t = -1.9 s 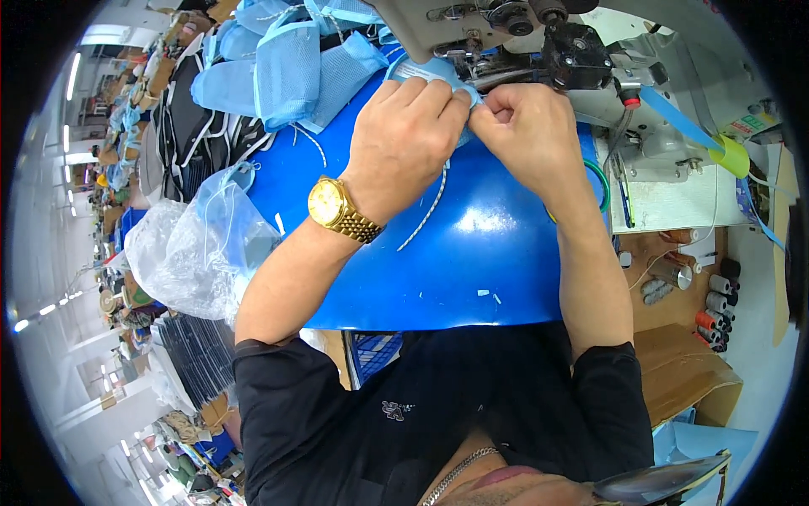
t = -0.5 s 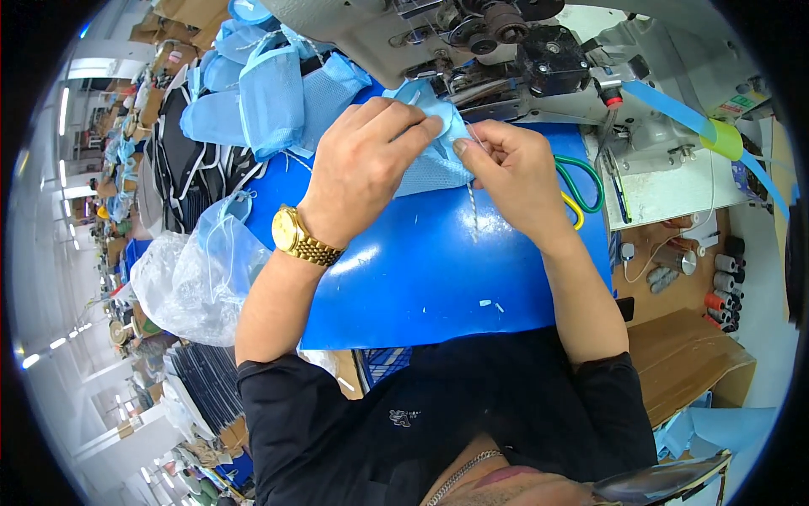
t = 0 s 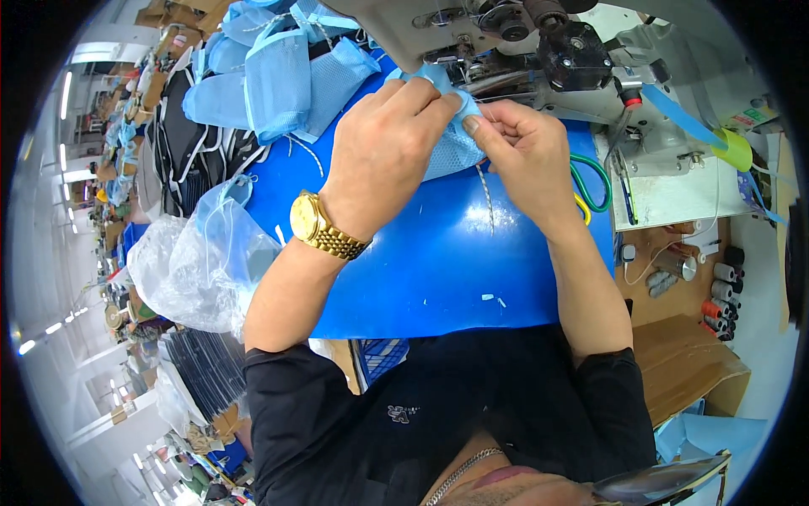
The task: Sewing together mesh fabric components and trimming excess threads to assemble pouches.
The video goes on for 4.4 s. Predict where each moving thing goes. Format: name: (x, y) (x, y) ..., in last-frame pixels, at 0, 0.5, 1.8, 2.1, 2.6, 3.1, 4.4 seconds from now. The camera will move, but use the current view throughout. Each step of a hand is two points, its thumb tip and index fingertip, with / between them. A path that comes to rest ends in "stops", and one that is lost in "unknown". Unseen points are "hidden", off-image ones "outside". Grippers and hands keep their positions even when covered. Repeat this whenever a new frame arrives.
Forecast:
light blue mesh pouch with round base: (445, 137) (448, 122) (443, 95) (426, 83) (415, 79) (418, 76) (441, 108)
left hand: (430, 124)/(452, 102) (447, 111)/(449, 98) (445, 117)/(455, 98) (449, 123)/(457, 110) (458, 119)/(462, 105) (448, 114)/(452, 104) (463, 121)/(445, 101)
right hand: (470, 123)/(466, 120) (468, 117)/(478, 126) (470, 121)/(479, 127) (467, 120)/(479, 124) (471, 121)/(484, 132) (468, 115)/(478, 125) (467, 122)/(461, 141)

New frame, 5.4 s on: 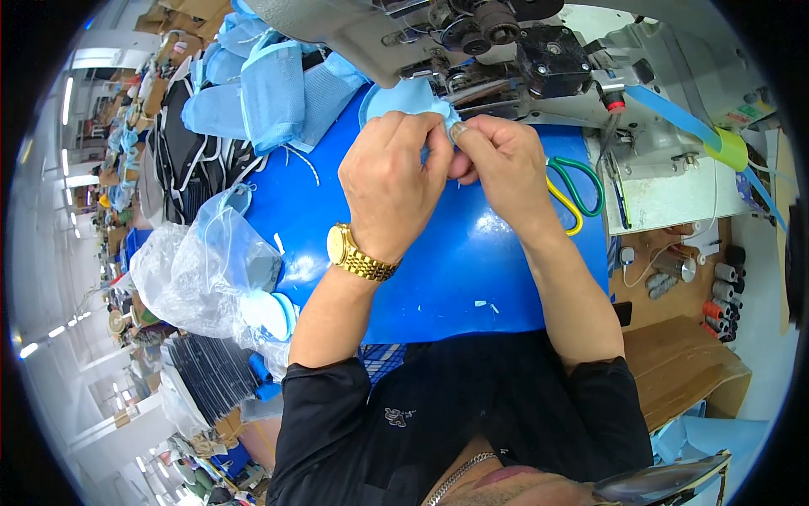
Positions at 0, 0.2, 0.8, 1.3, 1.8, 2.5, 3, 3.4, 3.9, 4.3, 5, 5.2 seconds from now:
light blue mesh pouch with round base: (408, 104) (404, 98) (406, 111) (406, 113) (410, 106) (411, 106) (426, 147) (420, 110) (422, 109) (424, 139) (443, 170) (437, 162)
left hand: (441, 133)/(437, 129) (440, 127)/(438, 121) (423, 157)/(433, 138) (427, 152)/(440, 134) (440, 147)/(451, 127) (436, 139)/(443, 123) (427, 138)/(438, 119) (429, 145)/(438, 124) (440, 139)/(447, 115) (435, 138)/(438, 122) (441, 136)/(443, 119) (429, 136)/(431, 120)
right hand: (457, 128)/(448, 150) (456, 125)/(447, 146) (453, 121)/(449, 138) (453, 116)/(448, 132) (466, 130)/(447, 120) (583, 96)/(582, 98) (583, 106)/(559, 116) (438, 172)/(435, 125) (446, 161)/(434, 123) (444, 169)/(435, 120) (452, 161)/(437, 120) (462, 161)/(444, 122)

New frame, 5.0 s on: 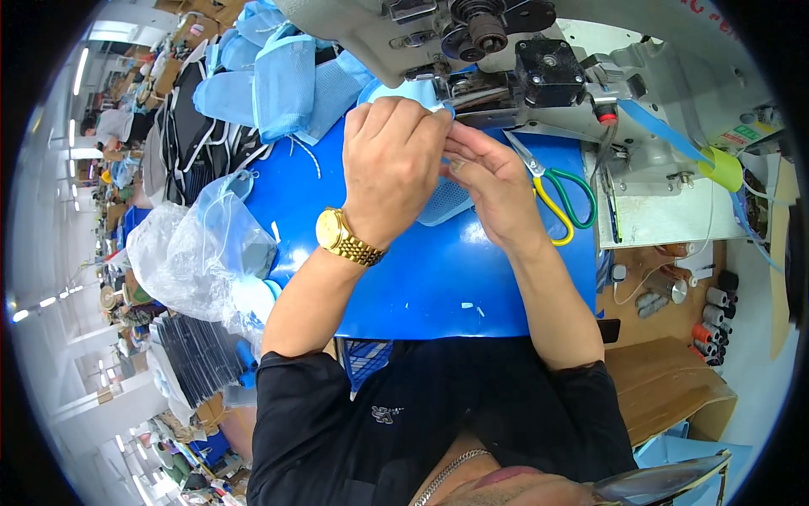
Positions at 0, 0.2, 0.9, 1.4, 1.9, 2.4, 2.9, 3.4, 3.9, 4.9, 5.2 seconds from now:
light blue mesh pouch with round base: (440, 171) (434, 162) (436, 162) (455, 156) (461, 146) (461, 145) (475, 166) (420, 283) (448, 279) (427, 297) (415, 290)
left hand: (441, 138)/(443, 122) (429, 137)/(432, 122) (434, 125)/(438, 115) (434, 129)/(438, 112) (437, 123)/(439, 109) (429, 125)/(434, 99) (431, 131)/(443, 110) (389, 253)/(391, 240) (413, 367)/(391, 361) (431, 344)/(433, 330) (425, 325)/(426, 319)
right hand: (449, 163)/(438, 123) (459, 164)/(445, 125) (478, 176)/(460, 142) unknown

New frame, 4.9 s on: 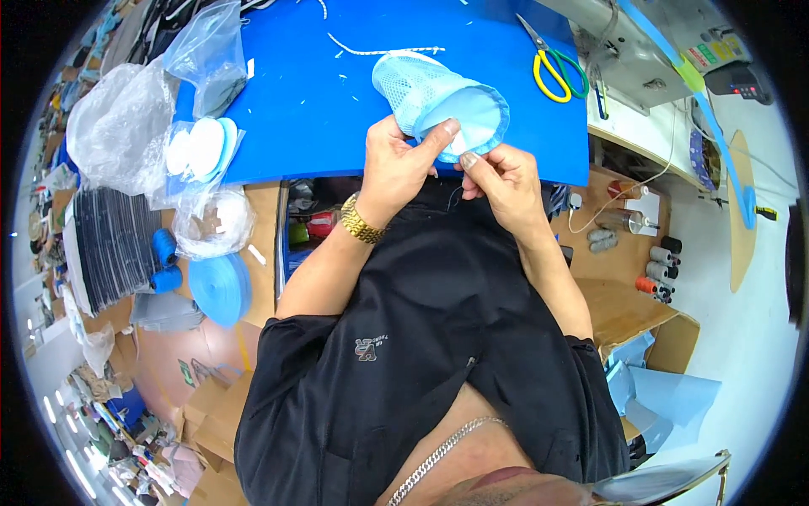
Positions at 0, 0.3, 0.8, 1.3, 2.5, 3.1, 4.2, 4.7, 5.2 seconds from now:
light blue mesh pouch with round base: (440, 104) (426, 96) (410, 85) (429, 97) (381, 56) outside stops
left hand: (455, 128)/(452, 123) (448, 110)/(444, 113) (392, 63)/(372, 34) (483, 66)/(467, 59) outside outside outside outside outside
right hand: (463, 158)/(461, 170) (453, 153)/(452, 155) (483, 97)/(489, 100) (495, 72)/(492, 75) (500, 64)/(497, 44) (487, 116)/(486, 109) (630, 18)/(639, 14) (631, 18)/(635, 19) (651, 37)/(656, 31)

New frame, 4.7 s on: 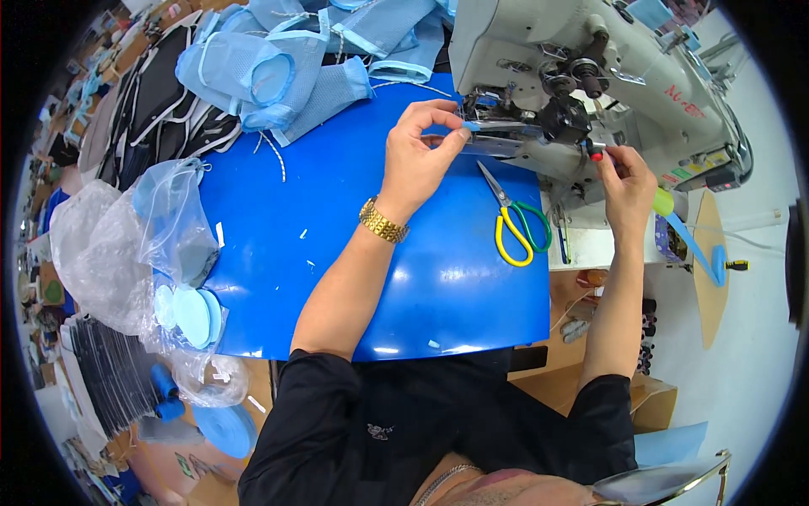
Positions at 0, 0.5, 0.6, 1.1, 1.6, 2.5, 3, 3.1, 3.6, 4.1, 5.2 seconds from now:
light blue open-ended mesh pouch: hidden hidden hidden hidden hidden (612, 410) (609, 399) (610, 398) (669, 412) (481, 308) (395, 309)
left hand: (465, 133)/(460, 126) (470, 134)/(458, 110) (472, 136)/(456, 109) (475, 131)/(457, 106) (465, 125)/(455, 98) (396, 193)/(395, 185) (400, 196)/(397, 189) (401, 196)/(397, 189) (417, 206)/(414, 197) (458, 367)/(479, 287) (395, 343)/(397, 333)
right hand: (600, 153)/(605, 150) (621, 180)/(627, 169) (607, 214)/(615, 198) (515, 275)/(517, 266) (513, 269)/(515, 259) (603, 417)/(609, 420) (591, 407)/(599, 412) (597, 406)/(606, 413) (655, 426)/(659, 418) (501, 332)/(491, 320) (426, 330)/(421, 325)

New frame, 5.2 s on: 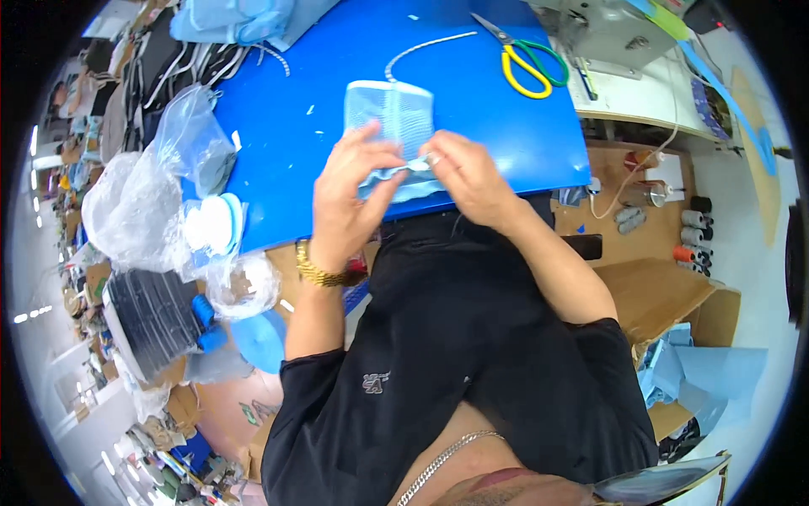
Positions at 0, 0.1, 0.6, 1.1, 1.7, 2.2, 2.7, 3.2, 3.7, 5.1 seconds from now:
light blue open-ended mesh pouch: (392, 133) (378, 144) (383, 156) (374, 158) (377, 164) (378, 165) (355, 121) (389, 169) (397, 185) (402, 134)
scissors with yellow and green handles: (521, 57) (521, 57) (515, 70) (478, 175) (468, 178) (472, 181) (481, 151) (444, 153) (473, 139) (503, 48)
left hand: (398, 172)/(395, 155) (388, 169)/(383, 156) (402, 171)/(398, 160) (387, 165)/(388, 159) (394, 172)/(393, 167) (397, 172)/(396, 169) (380, 150)/(371, 144) (393, 145)/(387, 105) (424, 141)/(420, 128) (402, 191)/(410, 176)
right hand: (432, 154)/(429, 155) (430, 156)/(427, 157) (527, 85)/(529, 51) (474, 209)/(465, 154) (464, 209)/(451, 163) (467, 211)/(455, 168) (454, 170)/(458, 137) (428, 180)/(423, 135) (441, 167)/(444, 119) (448, 181)/(442, 171)

